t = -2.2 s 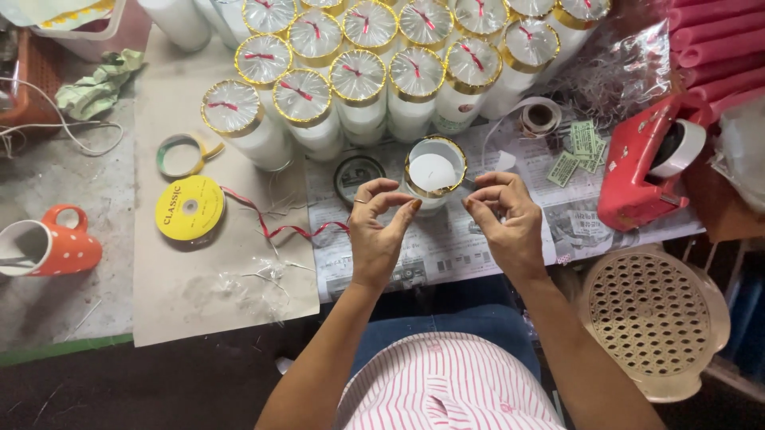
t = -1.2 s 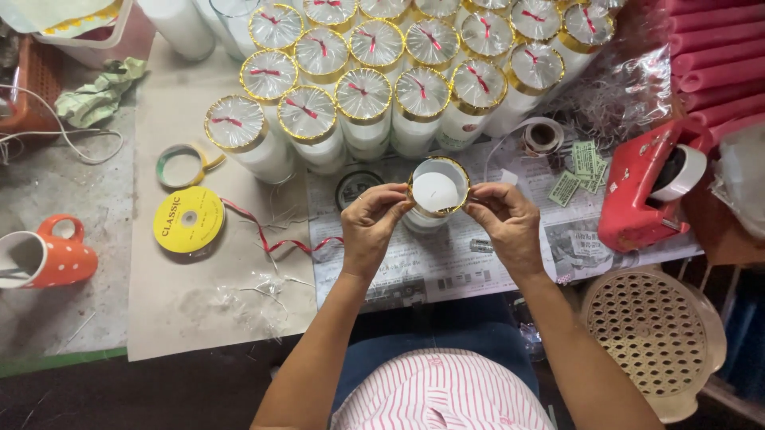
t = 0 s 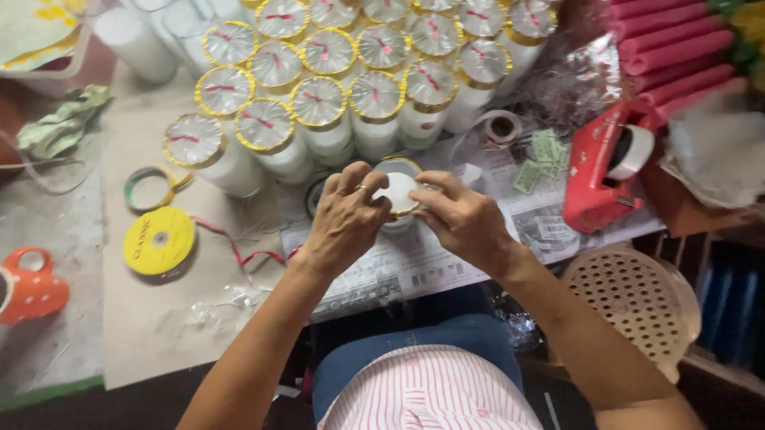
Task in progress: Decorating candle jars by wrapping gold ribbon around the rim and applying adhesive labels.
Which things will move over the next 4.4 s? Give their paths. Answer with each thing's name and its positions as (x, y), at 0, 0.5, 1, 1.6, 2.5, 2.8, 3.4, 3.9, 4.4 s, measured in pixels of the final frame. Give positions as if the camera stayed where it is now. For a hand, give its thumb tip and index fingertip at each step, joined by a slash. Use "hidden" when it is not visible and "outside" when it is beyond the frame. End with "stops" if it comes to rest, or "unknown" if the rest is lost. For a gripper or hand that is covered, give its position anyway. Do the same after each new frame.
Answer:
strip of clear tape: hidden (627, 190) (642, 201) (556, 230) (414, 230) (436, 241) (415, 238) (403, 218) (402, 209)
left hand: (395, 213)/(381, 213) (425, 214)/(409, 193) (375, 219)/(363, 204) (404, 234)/(362, 164) (421, 254)/(397, 235) (410, 246)/(407, 250) (394, 244)/(392, 250) (376, 217)/(371, 218) (383, 205)/(380, 202)
right hand: (415, 209)/(411, 198) (632, 186)/(629, 189) (642, 205)/(642, 215) (566, 225)/(567, 225) (424, 227)/(431, 241) (481, 209)/(458, 208) (434, 248)/(436, 237) (427, 214)/(433, 214) (424, 208)/(432, 203)

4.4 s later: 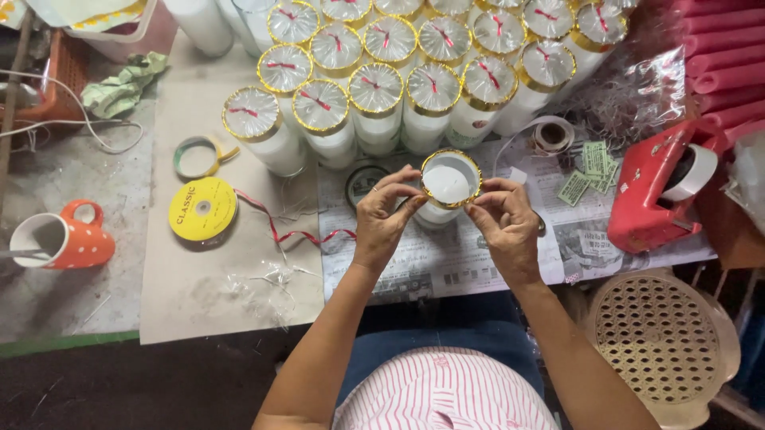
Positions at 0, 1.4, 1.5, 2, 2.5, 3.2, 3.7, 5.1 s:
clear plastic bag: hidden hidden hidden hidden outside outside (569, 195) (416, 245)
left hand: (429, 197)/(426, 195) (436, 196)/(434, 205) (438, 196)/(433, 205) (373, 239)/(369, 220) (390, 256)/(389, 245) (390, 259)/(388, 250) (576, 290)/(574, 209) (461, 282)/(448, 292)
right hand: (469, 205)/(477, 202) (450, 209)/(454, 208) (454, 207)/(456, 206) outside (753, 187)/(752, 189) outside (591, 264)/(604, 266) (432, 260)/(435, 245)

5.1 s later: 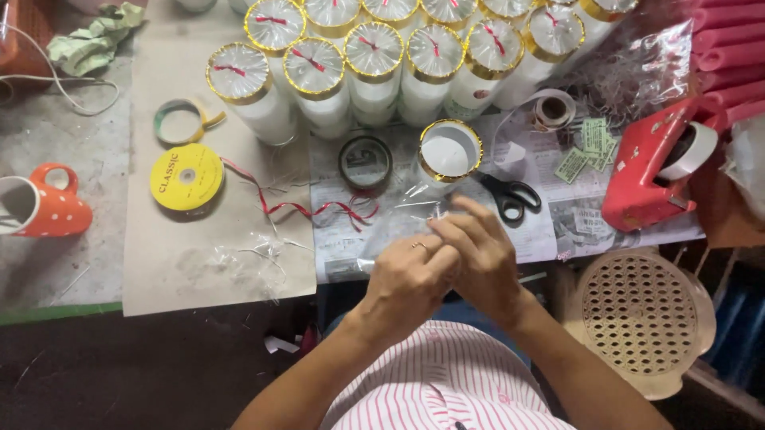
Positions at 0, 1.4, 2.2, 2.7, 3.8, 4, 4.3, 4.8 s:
clear plastic bag: (412, 221) (436, 247) (439, 243) (422, 266) stops
left hand: (457, 260)/(444, 270) (469, 282)/(473, 282) (426, 282)/(446, 284) (386, 271)/(400, 261) stops
right hand: (428, 237)/(432, 221) (437, 276)/(453, 251) (467, 229)/(476, 211) (438, 186)/(442, 166) (435, 182)/(441, 176) (436, 183)/(440, 178) (436, 183)/(439, 176) (458, 180)/(446, 164)

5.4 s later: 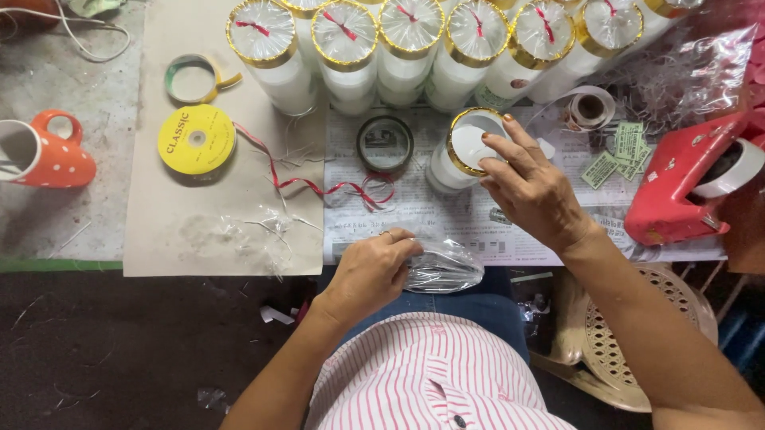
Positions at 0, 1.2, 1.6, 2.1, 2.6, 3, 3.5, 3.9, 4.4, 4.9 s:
white candle jar with gold rim: (469, 149) (469, 150) (471, 153) (512, 155) (498, 185) (485, 190) (479, 159) (475, 158) (471, 149) (483, 149)
clear plastic bag: (440, 265) (436, 266) (418, 240) (424, 190) (434, 183) (442, 174) (441, 172) (453, 182) (458, 175) (461, 167)
left hand: (403, 265)/(418, 254) (399, 267)/(413, 257) (374, 252)/(395, 230) (389, 211)/(397, 177) (443, 201)/(441, 179) (433, 197)/(444, 154) (433, 184)/(424, 167) (434, 196)/(423, 172) (451, 195)/(420, 160) (423, 168)/(399, 155)
right hand: (481, 175)/(481, 164) (483, 177)/(483, 165) (466, 190)/(495, 122) (523, 156)/(584, 92) (507, 202)/(573, 163) (468, 212)/(533, 150) (505, 144)/(518, 102) (476, 158)/(477, 157) (484, 175)/(480, 174) (504, 164)/(503, 159)

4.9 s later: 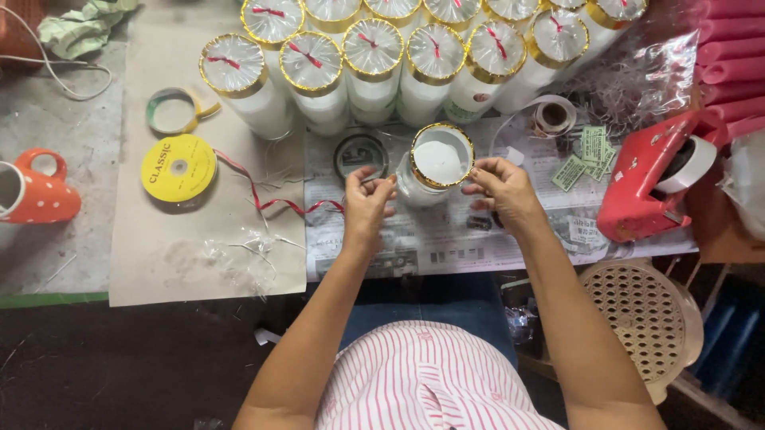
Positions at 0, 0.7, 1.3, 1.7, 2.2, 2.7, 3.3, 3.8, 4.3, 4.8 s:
white candle jar with gold rim: (436, 164) (436, 164) (436, 164) (436, 164) (436, 164) (449, 169) (417, 175) (423, 196) stops
clear plastic bag: (433, 177) (450, 137) (446, 131) (471, 124) (446, 132) (450, 156) (419, 176) (403, 196) (403, 196) (397, 198)
black scissors: (502, 209) (502, 209) (502, 209) (502, 209) (487, 169) (504, 180) stops
left hand: (395, 181)/(373, 169) (400, 120)/(392, 106) (403, 112)/(408, 100) (427, 53)/(436, 28) (385, 122)/(373, 118) (489, 92)/(462, 97) (400, 65)/(412, 100) (310, 159)/(313, 170) (323, 179)/(321, 187) (286, 175)/(271, 157)
right hand: (472, 172)/(473, 167) (503, 124)/(503, 119) (491, 121)/(481, 112) (633, 50)/(617, 53) (491, 188)/(493, 187) (491, 245)/(487, 236) (486, 211)/(481, 209) (502, 195)/(500, 194) (497, 186)/(496, 185) (497, 177)/(496, 175)

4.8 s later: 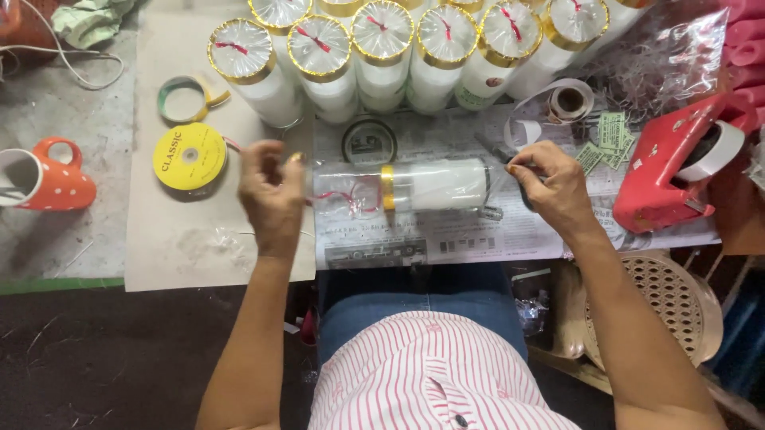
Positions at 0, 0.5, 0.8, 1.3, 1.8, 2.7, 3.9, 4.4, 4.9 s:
clear plastic bag: (409, 186) (426, 184) (427, 183) (426, 186) (420, 186) (426, 190) (427, 182) stops
strip of clear tape: hidden hidden hidden hidden hidden (706, 202) (495, 172) (471, 153) hidden
left hand: (299, 162)/(284, 145) (410, 178)/(402, 180) (407, 193)/(404, 172) (403, 183)/(393, 185) (393, 170)/(393, 169) (400, 215)/(413, 175) (400, 211)/(414, 168) stops
right hand: (512, 165)/(511, 162) (476, 195)/(486, 145) (478, 184)/(477, 164) (488, 180)/(490, 179) (485, 177)/(493, 179) (718, 201)/(712, 204) (496, 178)/(498, 165) (470, 149)/(480, 130) (743, 185)/(742, 181)

